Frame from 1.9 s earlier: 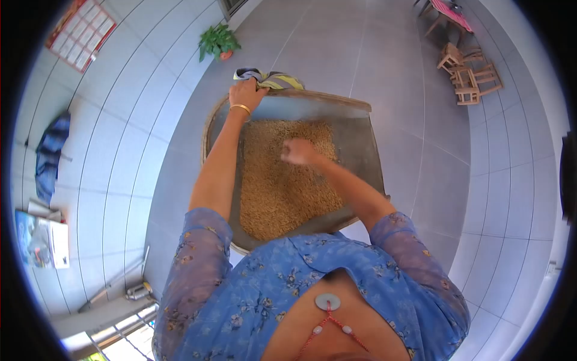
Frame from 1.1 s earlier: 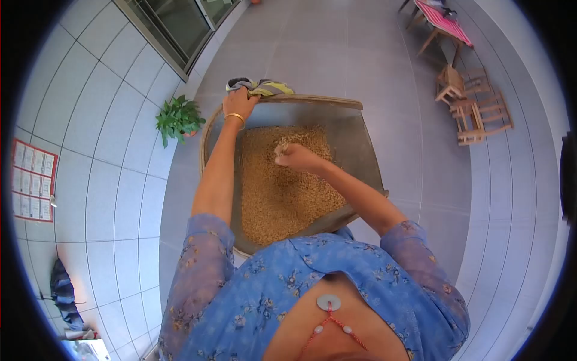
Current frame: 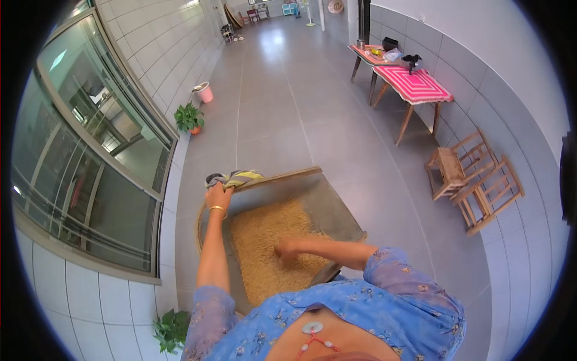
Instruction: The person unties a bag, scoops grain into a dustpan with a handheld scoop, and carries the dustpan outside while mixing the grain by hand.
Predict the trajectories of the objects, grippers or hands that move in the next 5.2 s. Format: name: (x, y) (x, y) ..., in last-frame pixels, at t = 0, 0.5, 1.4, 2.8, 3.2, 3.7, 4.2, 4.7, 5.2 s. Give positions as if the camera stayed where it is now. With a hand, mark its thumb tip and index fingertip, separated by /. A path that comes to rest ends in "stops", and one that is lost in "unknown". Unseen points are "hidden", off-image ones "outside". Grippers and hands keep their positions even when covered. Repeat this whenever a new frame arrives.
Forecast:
large gray dustpan of grain: (278, 239) (261, 137) (261, 67) (262, 33) (263, 29) (263, 25) (267, 22) (270, 18) (272, 15)
gray and yellow striped cloth: (234, 179) (239, 100) (246, 51) (255, 25) (255, 23) (256, 20) (262, 16) (265, 13) (268, 11)
left hand: (233, 188)/(224, 189) (239, 105)/(233, 106) (246, 52)/(242, 53) (255, 25)/(253, 26) (255, 23)/(253, 24) (257, 20)/(255, 21) (262, 17)/(260, 17) (264, 14)/(263, 14) (268, 11)/(267, 11)
right hand: (282, 266)/(278, 255) (249, 146)/(248, 148) (258, 72)/(257, 74) (262, 37)/(260, 39) (258, 26)/(258, 28) (261, 29)/(259, 31) (265, 21)/(265, 22) (270, 19)/(268, 21) (271, 10)/(270, 10)

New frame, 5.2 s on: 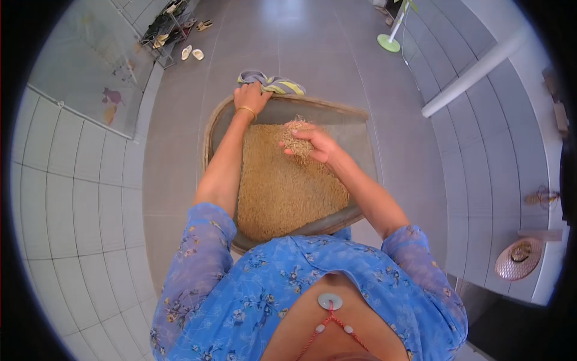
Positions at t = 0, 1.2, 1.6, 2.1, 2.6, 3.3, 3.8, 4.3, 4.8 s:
large gray dustpan of grain: (290, 169) (340, 8) outside outside outside outside outside outside outside
gray and yellow striped cloth: (271, 84) outside outside outside outside outside outside outside outside
left hand: (270, 91)/(259, 89) outside outside outside outside outside outside outside outside
right hand: (293, 133)/(286, 129) outside/(336, 1) outside outside outside outside outside outside outside

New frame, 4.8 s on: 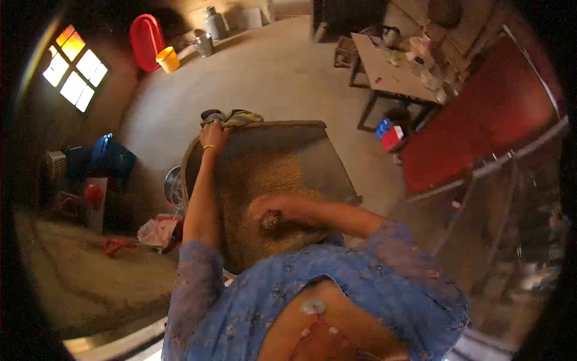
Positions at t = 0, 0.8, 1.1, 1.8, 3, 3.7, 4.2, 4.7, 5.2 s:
large gray dustpan of grain: (268, 191) (253, 60) (254, 40) (259, 10) outside outside outside outside outside
gray and yellow striped cloth: (231, 117) (232, 31) (238, 17) outside outside outside outside outside outside
left hand: (227, 128)/(219, 124) (231, 35)/(226, 35) (237, 20)/(233, 20) outside outside outside outside outside outside
right hand: (272, 224)/(256, 217) (240, 44)/(237, 47) (250, 44)/(248, 43) (257, 10)/(255, 12) outside outside outside outside outside

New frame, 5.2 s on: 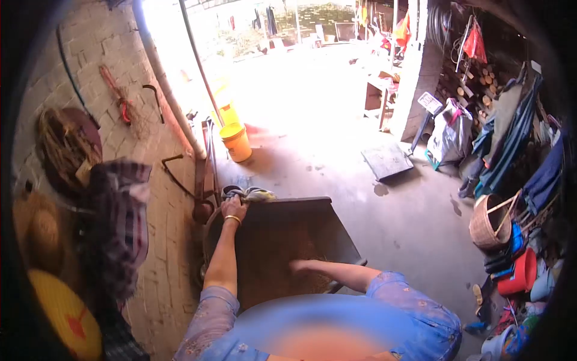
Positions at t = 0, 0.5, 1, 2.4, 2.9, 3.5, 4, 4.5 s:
large gray dustpan of grain: (281, 251) (279, 161) (275, 107) (255, 63) (244, 59) (229, 59) (216, 59) (200, 63)
gray and yellow striped cloth: (247, 193) (255, 120) (254, 83) (244, 55) (232, 54) (216, 56) (204, 58) (188, 63)
left hand: (247, 203)/(238, 198) (254, 123)/(247, 123) (255, 85)/(249, 85) (244, 56)/(241, 57) (233, 54)/(231, 55) (217, 56)/(215, 57) (204, 58)/(203, 59) (189, 63)/(188, 64)
right hand: (294, 277)/(292, 271) (285, 177)/(284, 180) (273, 112)/(271, 112) (261, 64)/(260, 68) (245, 59)/(244, 60) (232, 57)/(231, 60) (216, 59)/(214, 60) (205, 62)/(202, 66)

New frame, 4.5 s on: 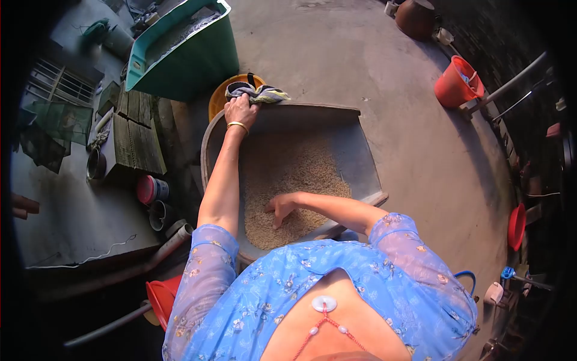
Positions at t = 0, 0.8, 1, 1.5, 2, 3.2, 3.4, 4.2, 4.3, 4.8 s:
large gray dustpan of grain: (290, 174) (294, 14) outside outside outside outside outside outside stops
gray and yellow striped cloth: (257, 93) outside outside outside outside outside outside outside stops
left hand: (258, 104)/(248, 102) outside outside outside outside outside outside outside stops
right hand: (278, 227)/(267, 211) (287, 12)/(286, 12) (288, 10)/(286, 12) outside outside outside outside outside stops

